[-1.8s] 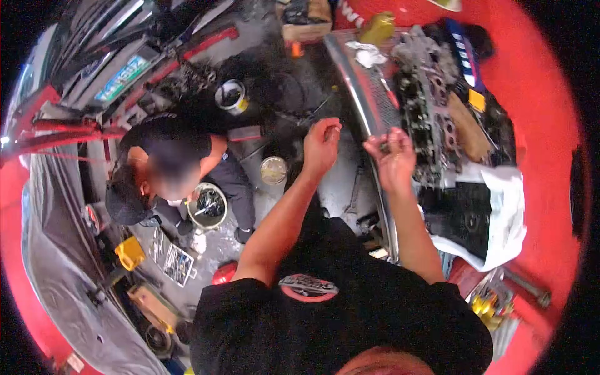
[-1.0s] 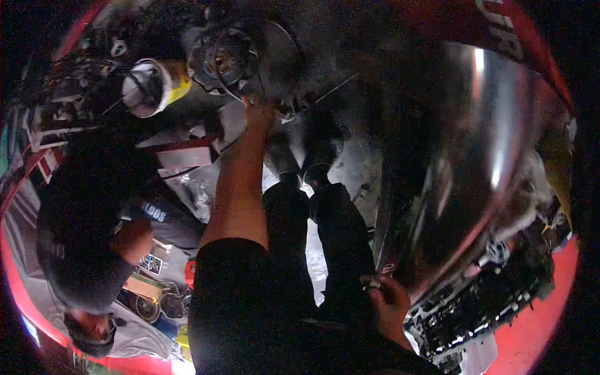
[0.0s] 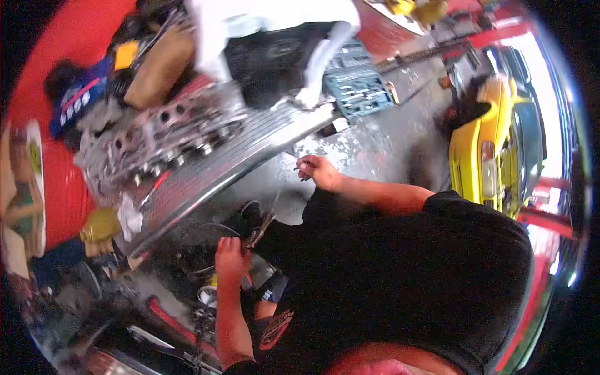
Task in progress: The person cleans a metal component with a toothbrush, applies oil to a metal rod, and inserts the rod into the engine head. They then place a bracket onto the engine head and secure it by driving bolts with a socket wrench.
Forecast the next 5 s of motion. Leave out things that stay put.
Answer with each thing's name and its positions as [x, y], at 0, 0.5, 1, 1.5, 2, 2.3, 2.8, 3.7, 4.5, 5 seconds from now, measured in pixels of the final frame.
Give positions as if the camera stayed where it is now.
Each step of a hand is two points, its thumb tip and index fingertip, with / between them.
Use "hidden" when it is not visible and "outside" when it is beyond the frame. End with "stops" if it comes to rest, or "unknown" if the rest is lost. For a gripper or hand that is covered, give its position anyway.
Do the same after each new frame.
air blow gun with long metal nozzle: [262, 228] [432, 145] [435, 113] [438, 96] [425, 89] [422, 88] [420, 89] [415, 88] [416, 88] [435, 104]
small metal camshaft cap bracket: [305, 170] [450, 126] [451, 98] [439, 96] [427, 91] [426, 89] [425, 88] [424, 91] [424, 86] hidden
left hand: [245, 251]/[238, 245] [429, 155]/[430, 140] [439, 117]/[436, 116] [441, 98]/[439, 101] [427, 90]/[425, 95] [423, 90]/[423, 94] [422, 92]/[421, 96] [420, 91]/[419, 96] [421, 90]/[418, 94] [438, 108]/[433, 101]
right hand: [302, 164]/[299, 165] [454, 118]/[450, 116] [452, 92]/[450, 92] [439, 88]/[436, 88] [426, 86]/[423, 87] [424, 84]/[422, 85] [424, 83]/[422, 84] [423, 90]/[421, 90] [424, 85]/[422, 85] [439, 110]/[433, 112]

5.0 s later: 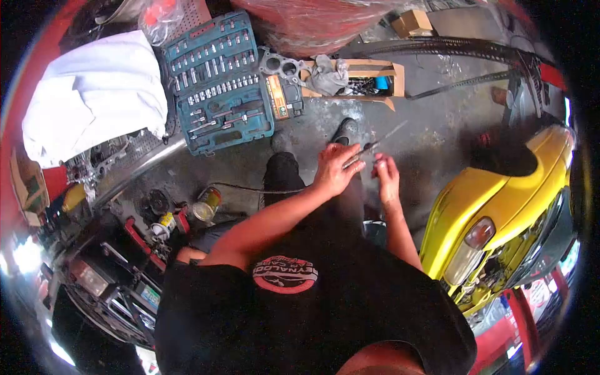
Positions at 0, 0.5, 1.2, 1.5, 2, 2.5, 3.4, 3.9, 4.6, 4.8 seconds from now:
air blow gun with long metal nozzle: [364, 153] [369, 187] [383, 183] [371, 196] [356, 204] [356, 197] [353, 190] [346, 170] [338, 151] [335, 144]
left hand: [362, 164]/[358, 146] [365, 202]/[371, 179] [371, 204]/[379, 177] [405, 155]/[403, 139] [430, 107]/[424, 107] [411, 105]/[410, 101] [397, 101]/[402, 85] [326, 197]/[336, 164] [330, 169]/[327, 159] [331, 169]/[329, 159]
right hand: [376, 162]/[374, 157] [327, 199]/[336, 182] [349, 195]/[367, 177] [339, 214]/[351, 195] [325, 227]/[335, 212] [327, 219]/[337, 208] [321, 213]/[331, 200] [322, 193]/[333, 180] [420, 112]/[408, 112] [421, 109]/[409, 109]

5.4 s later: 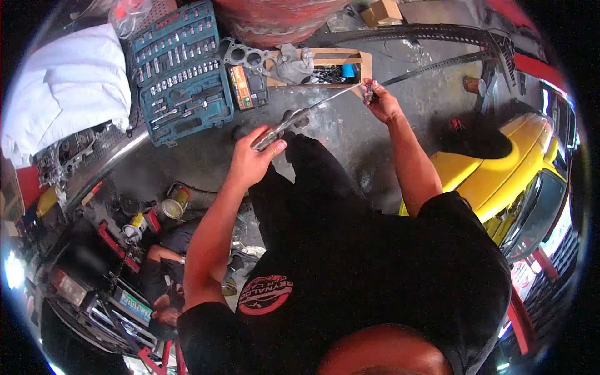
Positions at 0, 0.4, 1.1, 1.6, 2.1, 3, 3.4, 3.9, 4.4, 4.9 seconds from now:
air blow gun with long metal nozzle: [287, 125] [270, 147] [138, 237] [102, 229] [95, 222] [107, 186] [112, 175] [108, 181] [105, 188] [101, 195]
small metal camshaft cap bracket: [368, 93] [361, 99] [270, 195] [155, 179] [135, 192] [72, 183] [73, 197] [77, 205] [72, 214] [73, 208]
left hand: [284, 146]/[278, 137] [260, 174]/[253, 156] [133, 252]/[133, 241] [98, 244]/[96, 236] [91, 233]/[88, 228] [102, 192]/[102, 191] [118, 182]/[119, 180] [92, 207]/[92, 205] [74, 214]/[72, 212] [71, 211]/[72, 205]
right hand: [375, 81]/[365, 81] [361, 84]/[352, 85] [262, 183]/[262, 186] [151, 178]/[152, 171] [129, 189]/[133, 182] [71, 188]/[69, 175] [75, 201]/[71, 192] [81, 208]/[76, 204] [78, 214]/[73, 217] [82, 210]/[80, 207]

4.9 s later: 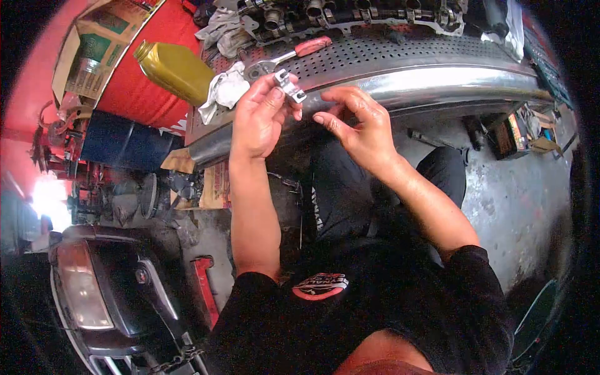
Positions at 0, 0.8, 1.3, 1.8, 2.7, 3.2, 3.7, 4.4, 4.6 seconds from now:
small metal camshaft cap bracket: [290, 86] [322, 95] [331, 87] [359, 109] [380, 128] [384, 131] [386, 133] [378, 143] [375, 140]
gold plastic oil bottle: [176, 72] [176, 72] [176, 72] [171, 81] [131, 65] [126, 63] [116, 67] [160, 82] [171, 76]
left hand: [278, 87]/[290, 79] [305, 92]/[316, 77] [207, 33]/[187, 19] [155, 87]/[147, 87] [125, 100]/[122, 108] [122, 103]/[116, 105] [116, 110]/[114, 112] [132, 95]/[131, 104] [147, 62]/[143, 79]
right hand: [320, 119]/[328, 97] [350, 86]/[318, 70] [339, 81]/[331, 63] [369, 101]/[362, 88] [388, 119]/[385, 112] [392, 125]/[387, 117] [394, 127]/[391, 120] [387, 135]/[382, 130] [383, 133]/[377, 128]

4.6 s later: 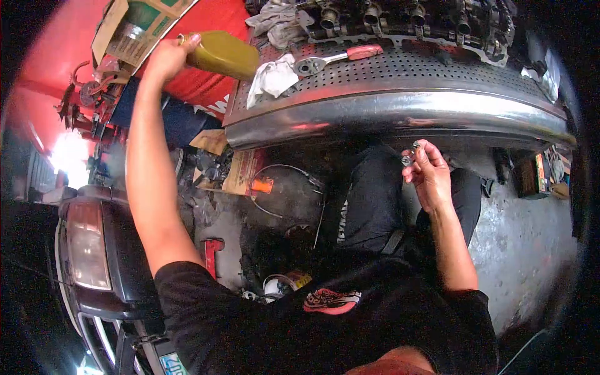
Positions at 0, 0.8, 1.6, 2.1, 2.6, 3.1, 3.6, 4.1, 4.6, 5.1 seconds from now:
small metal camshaft cap bracket: [412, 154] [417, 127] [340, 83] [327, 92] [333, 85] [345, 71] [336, 46] [307, 1] [311, 4] [315, 2]
left hand: [200, 36]/[192, 52] [203, 28]/[190, 26] [318, 105]/[337, 74] [315, 118]/[321, 84] [325, 115]/[331, 79] [339, 83]/[336, 64] [342, 60]/[332, 48] [316, 8]/[309, 13] [321, 12]/[309, 15] [322, 8]/[314, 15]
right hand: [420, 148]/[414, 143] [425, 119]/[412, 116] [336, 69]/[327, 75] [323, 76]/[317, 85] [336, 62]/[329, 78] [352, 53]/[356, 61] [349, 51]/[350, 55] [398, 62]/[396, 64] [396, 67]/[396, 67] [396, 70]/[398, 70]

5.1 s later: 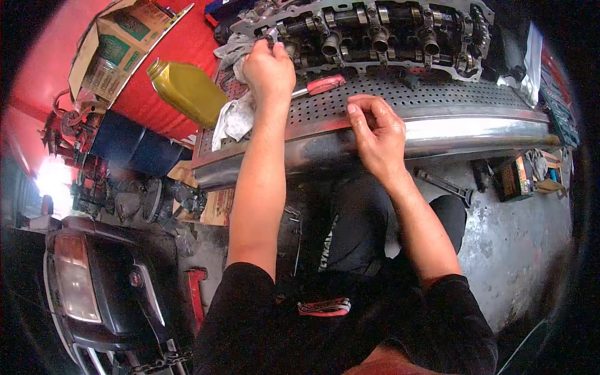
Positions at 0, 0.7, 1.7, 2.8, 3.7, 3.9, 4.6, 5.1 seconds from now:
small metal camshaft cap bracket: [272, 37] [269, 41] [249, 48] [257, 45] [272, 35] [272, 34] [271, 35] hidden
left hand: [279, 43]/[271, 51] [283, 41]/[269, 45] [259, 54]/[246, 58] [263, 50]/[253, 54] [284, 38]/[271, 44] [281, 39]/[269, 47] [274, 39]/[268, 45] [268, 32]/[263, 47]
right hand: [353, 108]/[356, 108] [352, 111]/[355, 110] [459, 42]/[469, 48] [485, 42]/[487, 38] [444, 10]/outside [299, 18]/outside [287, 37]/[283, 10] [281, 29]/[286, 14]

